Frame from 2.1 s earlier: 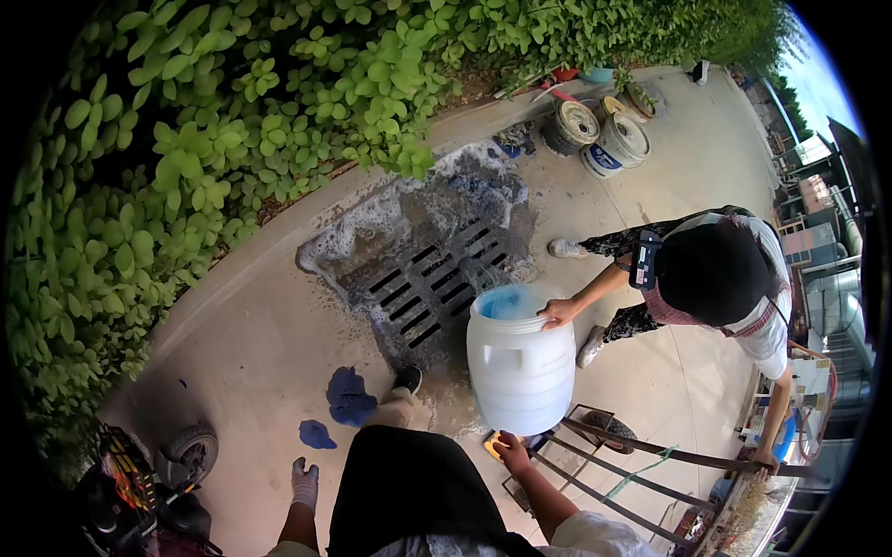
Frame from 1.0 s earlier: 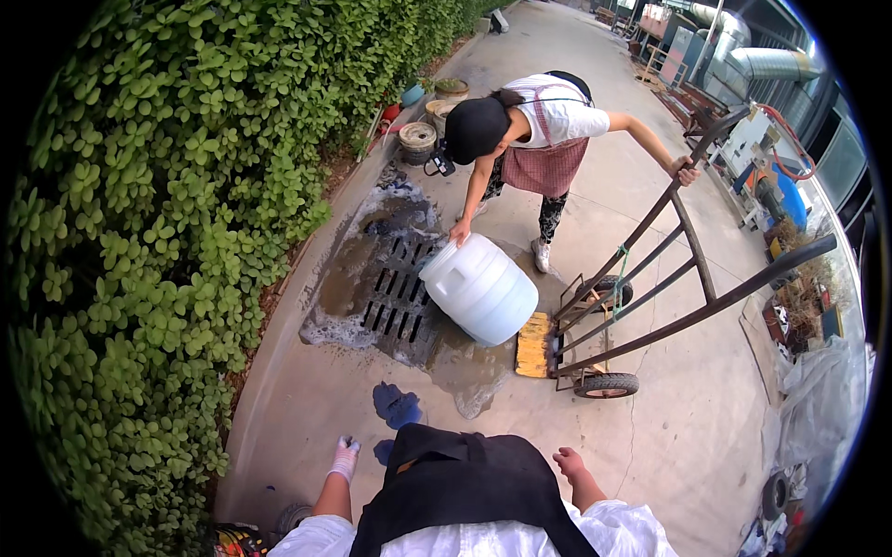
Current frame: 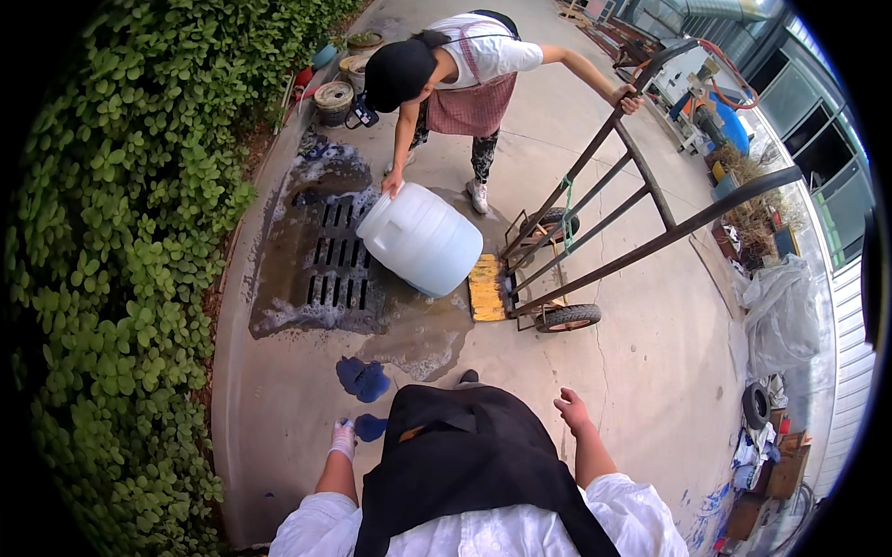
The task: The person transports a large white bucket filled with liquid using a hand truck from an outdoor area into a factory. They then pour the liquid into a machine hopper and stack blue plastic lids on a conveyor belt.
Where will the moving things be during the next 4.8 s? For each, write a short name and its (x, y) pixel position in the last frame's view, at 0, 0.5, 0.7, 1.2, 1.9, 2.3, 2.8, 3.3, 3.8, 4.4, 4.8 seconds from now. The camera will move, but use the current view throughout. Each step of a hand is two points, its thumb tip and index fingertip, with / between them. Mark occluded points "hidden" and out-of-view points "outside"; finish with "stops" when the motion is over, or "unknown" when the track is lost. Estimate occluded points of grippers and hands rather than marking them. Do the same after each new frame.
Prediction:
metal hand truck: (602, 240) (592, 245) (593, 246) (583, 237) (581, 229) (584, 225) (587, 222) (589, 225) (581, 218) (584, 223) (590, 226)
left hand: (351, 419)/(348, 418) (365, 409)/(356, 405) (408, 402)/(398, 400) (425, 396)/(415, 395) (453, 451)/(444, 455) (467, 389)/(453, 387) (483, 367)/(471, 374) (732, 326)/(727, 309) (733, 347)/(725, 328) (719, 330)/(711, 309) (704, 356)/(692, 333)
right hand: (555, 401)/(562, 389) (767, 192)/(762, 179) (762, 183)/(758, 172) (755, 177)/(755, 177) (750, 173)/(751, 173) (751, 174)/(751, 174) (751, 173)/(751, 174) (754, 168)/(755, 172) (751, 160)/(751, 164) (753, 172)/(755, 172) (753, 179)/(755, 180)

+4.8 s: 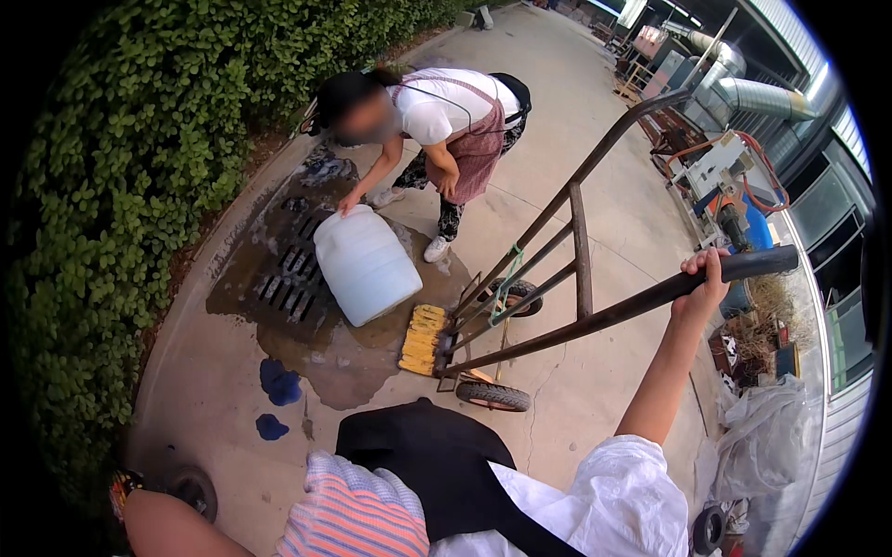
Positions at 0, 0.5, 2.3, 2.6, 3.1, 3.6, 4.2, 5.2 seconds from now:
metal hand truck: (537, 292) (529, 294) (516, 299) stops
left hand: (408, 498)/(400, 457) (260, 465)/(252, 466) (316, 511)/(322, 516) (322, 509)/(324, 514) stops
right hand: (713, 249)/(716, 251) (701, 231)/(705, 234) (698, 225)/(702, 227) (703, 225)/(706, 226) unknown

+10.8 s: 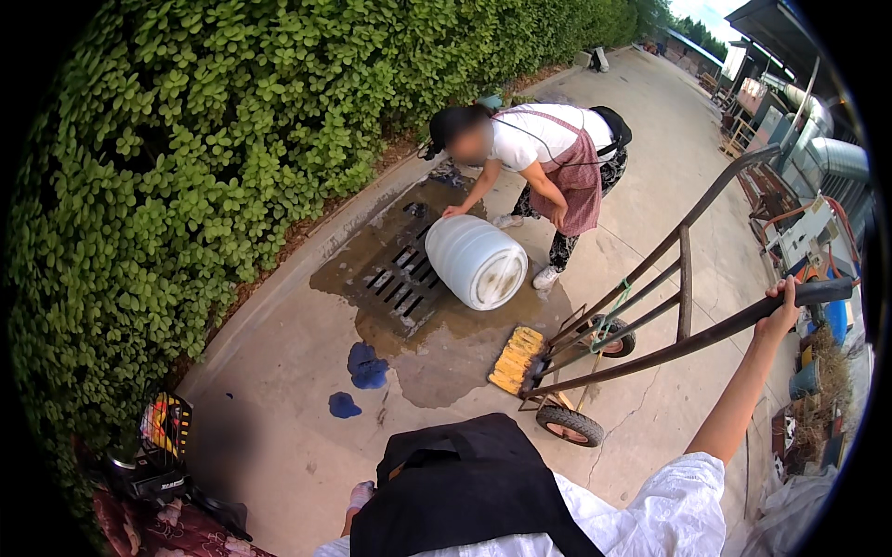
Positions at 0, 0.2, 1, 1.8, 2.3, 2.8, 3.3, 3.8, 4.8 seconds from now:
left hand: (380, 490)/(374, 490) (380, 490)/(374, 490) (380, 489)/(374, 488) (378, 489)/(373, 488) (379, 488)/(374, 487) (375, 489)/(371, 486) (356, 476)/(353, 482) (337, 478)/(324, 489) (345, 487)/(344, 492)

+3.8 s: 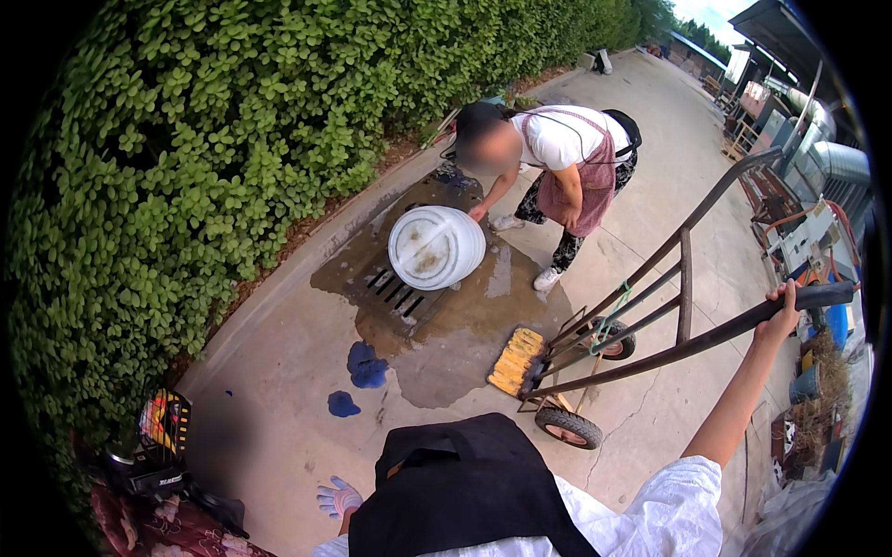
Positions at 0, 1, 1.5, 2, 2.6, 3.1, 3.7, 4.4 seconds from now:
metal hand truck: (638, 320) (637, 320) (635, 325) (635, 320) (648, 313) (708, 343) (741, 339) (797, 298)
left hand: (335, 477)/(321, 488) (343, 486)/(342, 491) (346, 487)/(345, 490) (350, 481)/(358, 488) (366, 441)/(377, 452) (463, 418)/(453, 419) (824, 298)/(828, 254) (848, 319)/(822, 284)
right hand: (791, 281)/(792, 280) (791, 280)/(792, 280) (792, 281)/(793, 281) (795, 283)/(796, 283) (795, 284)/(796, 285) (769, 273)/(773, 268) (740, 293)/(750, 266) (779, 163)/(784, 151)

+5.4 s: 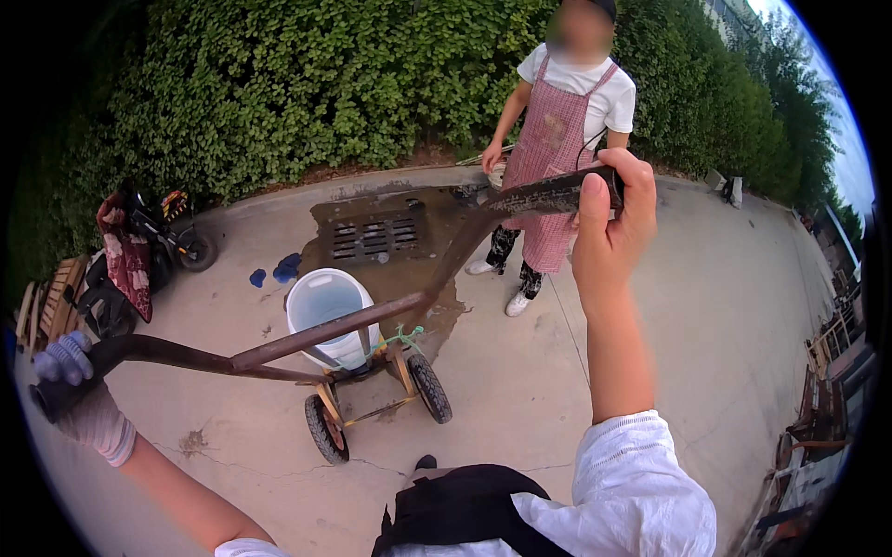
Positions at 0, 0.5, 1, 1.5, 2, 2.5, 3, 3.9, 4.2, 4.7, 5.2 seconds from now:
metal hand truck: (341, 341) (548, 522) (659, 426) (513, 388) (358, 326) (234, 267) (139, 302) (69, 325) (53, 352) (35, 349) (25, 353)
large white plastic bucket: (332, 317) (509, 511) (651, 413) (441, 386) (272, 328) (180, 264) (102, 303) (50, 326) (38, 352) (25, 341) hidden
right hand: (589, 177)/(605, 156) (691, 304)/(699, 287) (660, 301)/(669, 288) (596, 229)/(595, 221) (477, 157)/(474, 152) (340, 146)/(338, 142) (236, 174)/(237, 171) (118, 227)/(121, 221) (86, 248)/(87, 243) (53, 280)/(54, 274) (44, 298)/(44, 291)

